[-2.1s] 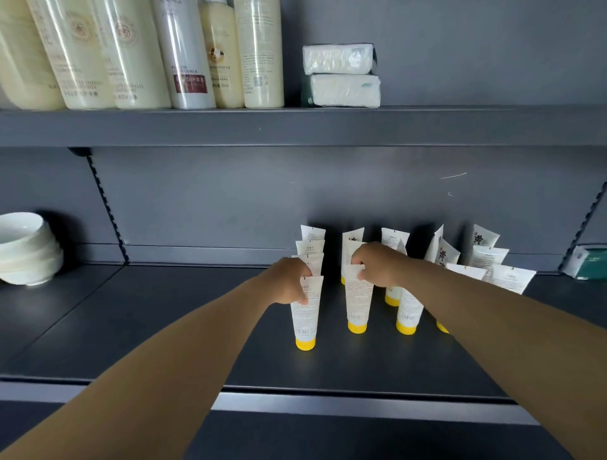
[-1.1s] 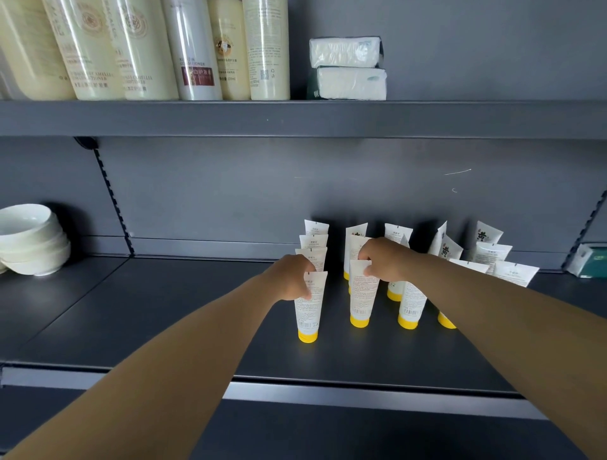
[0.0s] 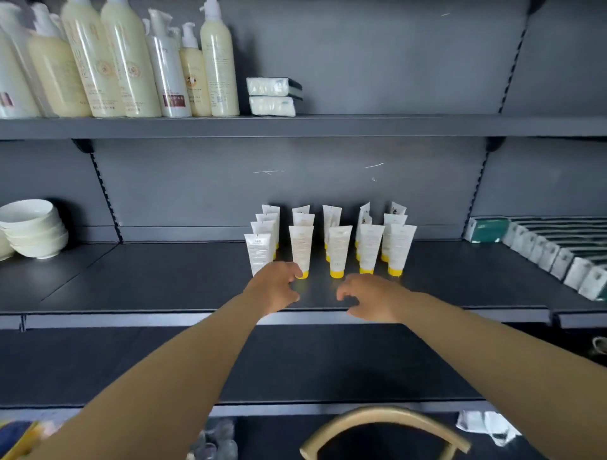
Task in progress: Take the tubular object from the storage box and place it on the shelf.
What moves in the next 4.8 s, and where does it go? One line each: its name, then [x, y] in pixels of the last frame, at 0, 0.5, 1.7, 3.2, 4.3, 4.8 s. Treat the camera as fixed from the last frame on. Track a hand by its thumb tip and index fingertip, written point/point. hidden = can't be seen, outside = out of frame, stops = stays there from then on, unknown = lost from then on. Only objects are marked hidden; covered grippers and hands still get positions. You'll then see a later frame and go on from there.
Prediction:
white tube with yellow cap: hidden outside outside outside [307, 274] [300, 269]
white tube with yellow cap: hidden outside outside outside [362, 265] [347, 267]
left hand: [297, 294]/[302, 274] outside outside outside [296, 255]/[298, 252] [307, 240]/[295, 236]
right hand: [347, 306]/[337, 297] outside outside outside [375, 242]/[370, 247] [356, 250]/[352, 248]

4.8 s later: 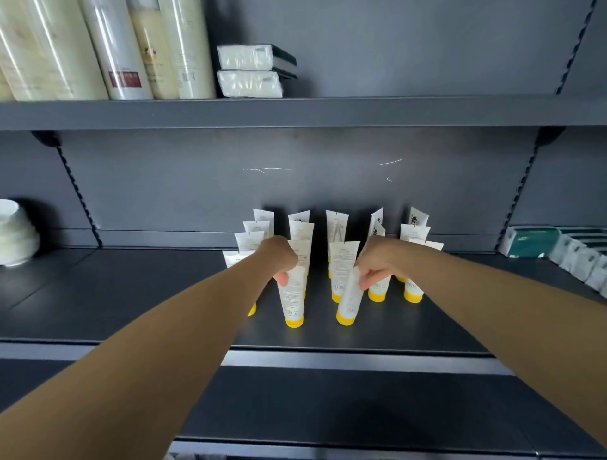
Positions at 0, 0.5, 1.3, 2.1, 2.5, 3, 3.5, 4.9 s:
white tube with yellow cap: [351, 295] [348, 289] [344, 290] [338, 278] stops
left hand: [299, 261]/[286, 254] [293, 278]/[283, 256] [289, 272]/[287, 250] [323, 402]/[322, 351] outside outside outside outside
right hand: [362, 276]/[358, 271] [348, 278]/[349, 256] [345, 264]/[340, 258] [408, 392]/[394, 348] outside outside outside outside

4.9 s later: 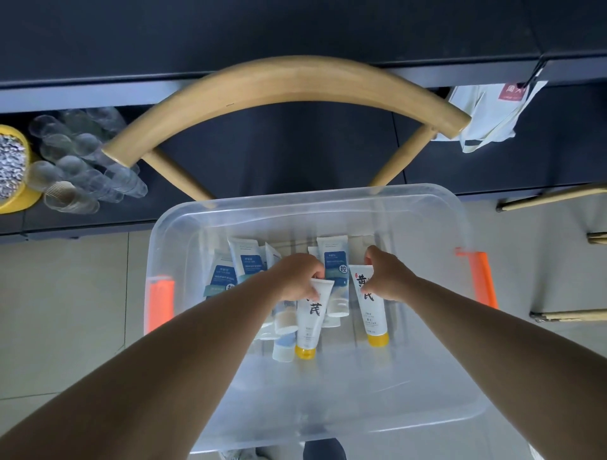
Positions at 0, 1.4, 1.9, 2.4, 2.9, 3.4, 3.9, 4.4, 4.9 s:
white tube with yellow cap: [312, 318] [324, 272] [324, 268] [322, 270] hidden hidden hidden hidden hidden
white tube with yellow cap: [371, 305] [382, 267] [387, 277] [392, 273] hidden hidden hidden hidden hidden
left hand: [318, 294]/[318, 279] [324, 256]/[324, 241] [303, 261]/[329, 241] [307, 246]/[312, 250] unknown
right hand: [365, 289]/[366, 265] [386, 270]/[378, 240] [407, 277]/[374, 269] [410, 255]/[406, 256] unknown

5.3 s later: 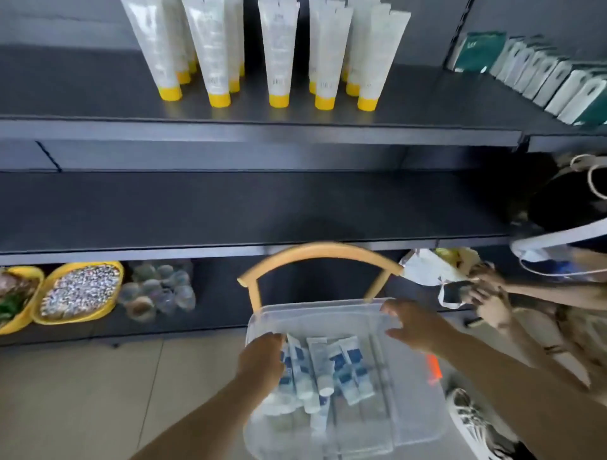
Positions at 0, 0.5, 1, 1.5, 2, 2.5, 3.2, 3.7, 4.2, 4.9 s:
white and blue tube: [321, 365] [321, 365] [321, 365] [325, 367] [324, 371] [324, 373] [327, 380] [264, 344] [105, 252] outside
white and blue tube: [357, 366] [357, 366] [357, 366] [358, 368] [361, 375] [371, 383] [372, 390] [345, 361] [244, 252] outside
left hand: [281, 358]/[283, 345] [316, 353]/[309, 341] [327, 346]/[313, 338] [327, 349]/[317, 347] [330, 358]/[315, 343] [324, 354]/[316, 341] [326, 365]/[326, 352] unknown
right hand: [384, 328]/[379, 309] [367, 360]/[365, 348] [346, 347]/[354, 336] [341, 349]/[353, 342] [352, 358]/[356, 352] [373, 359]/[366, 361] [371, 375]/[368, 362] [428, 370]/[425, 363] [241, 185]/[243, 146] outside

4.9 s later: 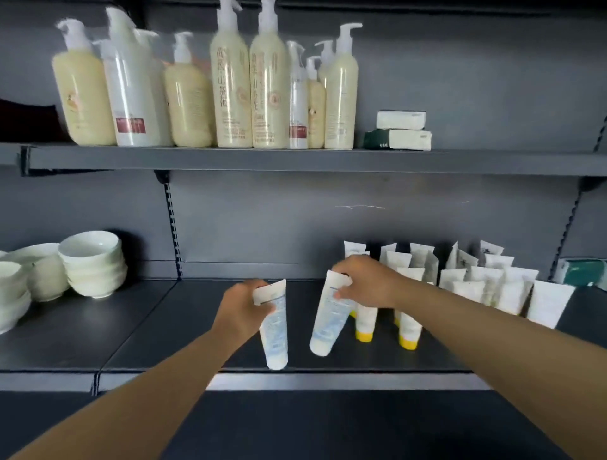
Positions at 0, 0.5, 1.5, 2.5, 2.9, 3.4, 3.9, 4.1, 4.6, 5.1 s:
white and blue tube: [273, 324] [283, 263] [294, 262] stops
white and blue tube: [331, 313] [321, 262] stops
left hand: [270, 304]/[270, 295] [280, 254]/[280, 250] [292, 252]/[293, 245] [310, 349]/[316, 316] outside outside outside outside outside outside
right hand: [332, 295]/[341, 293] [321, 245]/[319, 242] [323, 248]/[323, 247] [373, 338]/[363, 318] outside outside outside outside outside outside

